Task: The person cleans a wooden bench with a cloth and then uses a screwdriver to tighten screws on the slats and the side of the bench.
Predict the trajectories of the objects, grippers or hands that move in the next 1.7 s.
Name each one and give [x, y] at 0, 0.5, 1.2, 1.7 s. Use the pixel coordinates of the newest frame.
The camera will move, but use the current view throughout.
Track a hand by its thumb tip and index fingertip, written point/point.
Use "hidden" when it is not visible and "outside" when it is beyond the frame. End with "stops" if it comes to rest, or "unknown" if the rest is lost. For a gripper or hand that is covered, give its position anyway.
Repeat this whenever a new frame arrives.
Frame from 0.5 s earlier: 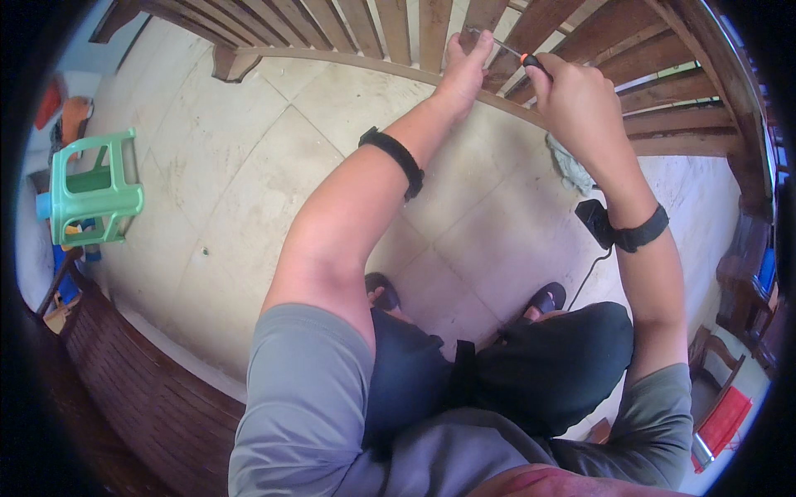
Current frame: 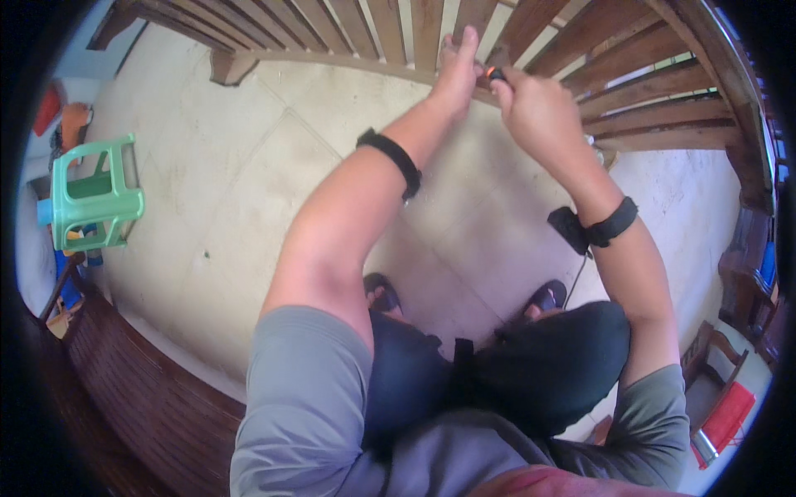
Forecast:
black and orange screwdriver: [493, 73] [507, 66] [493, 62] [514, 70]
left hand: [471, 28]/[452, 37] [478, 39]/[445, 37] [461, 39]/[458, 41] [481, 41]/[449, 32]
right hand: [503, 79]/[510, 77] [518, 75]/[520, 78] [500, 75]/[509, 73] [521, 81]/[526, 84]

